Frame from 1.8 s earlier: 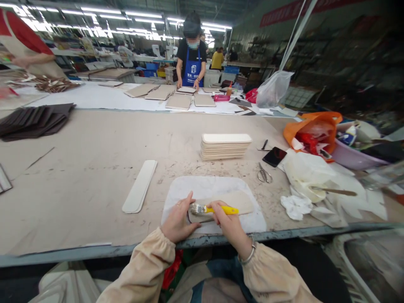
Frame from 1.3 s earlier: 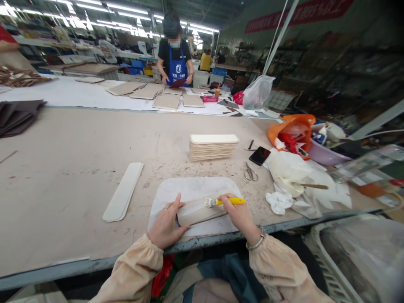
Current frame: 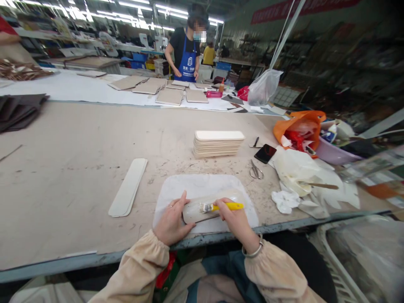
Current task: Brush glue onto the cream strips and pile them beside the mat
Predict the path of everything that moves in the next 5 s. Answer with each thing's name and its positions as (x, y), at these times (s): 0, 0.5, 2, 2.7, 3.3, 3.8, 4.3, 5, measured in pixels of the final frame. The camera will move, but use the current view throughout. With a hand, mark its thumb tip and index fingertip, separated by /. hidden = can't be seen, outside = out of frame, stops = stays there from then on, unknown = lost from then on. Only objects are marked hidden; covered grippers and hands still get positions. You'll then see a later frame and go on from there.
yellow-handled glue brush: (222, 206) (224, 209) (263, 193) (246, 210) (256, 204) (224, 225) (229, 215) (229, 213)
right hand: (220, 201)/(216, 207) (220, 204)/(216, 210) (259, 189)/(255, 193) (240, 209)/(238, 212) (252, 199)/(247, 204) (221, 223)/(218, 222) (227, 212)/(227, 214) (227, 207)/(222, 214)

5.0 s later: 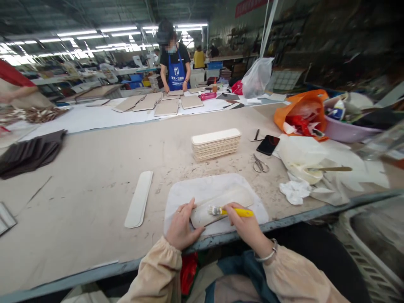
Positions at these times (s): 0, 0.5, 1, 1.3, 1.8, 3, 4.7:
yellow-handled glue brush: (231, 211) (276, 202) (280, 203) (286, 202) (274, 198) (252, 189) (256, 191)
cream rounded strip: (139, 199) (139, 199) (140, 196) (139, 193) (236, 230) (219, 206) (223, 205)
left hand: (200, 227)/(194, 199) (176, 211)/(168, 197) (137, 207)/(130, 207) (138, 203)/(133, 202) (223, 238)/(218, 244) (198, 211)/(191, 206) (203, 212)/(194, 212)
right hand: (228, 206)/(225, 214) (271, 197)/(264, 198) (276, 198)/(269, 200) (280, 200)/(274, 194) (264, 205)/(266, 199) (244, 191)/(247, 189) (249, 196)/(253, 190)

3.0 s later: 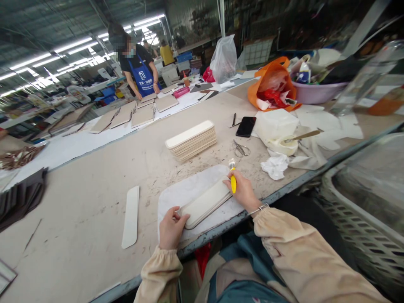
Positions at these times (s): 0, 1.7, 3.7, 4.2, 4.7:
yellow-handled glue brush: (233, 178) (237, 178) (258, 144) (263, 149) (263, 147)
beige rounded strip: (207, 206) (207, 206) (246, 186) (241, 191) (242, 189)
cream rounded strip: (205, 203) (208, 201) (245, 185) (241, 189) (242, 187)
right hand: (226, 181)/(229, 178) (231, 185)/(233, 178) (249, 146)/(253, 145) (253, 158)/(259, 151) (253, 155)/(258, 151)

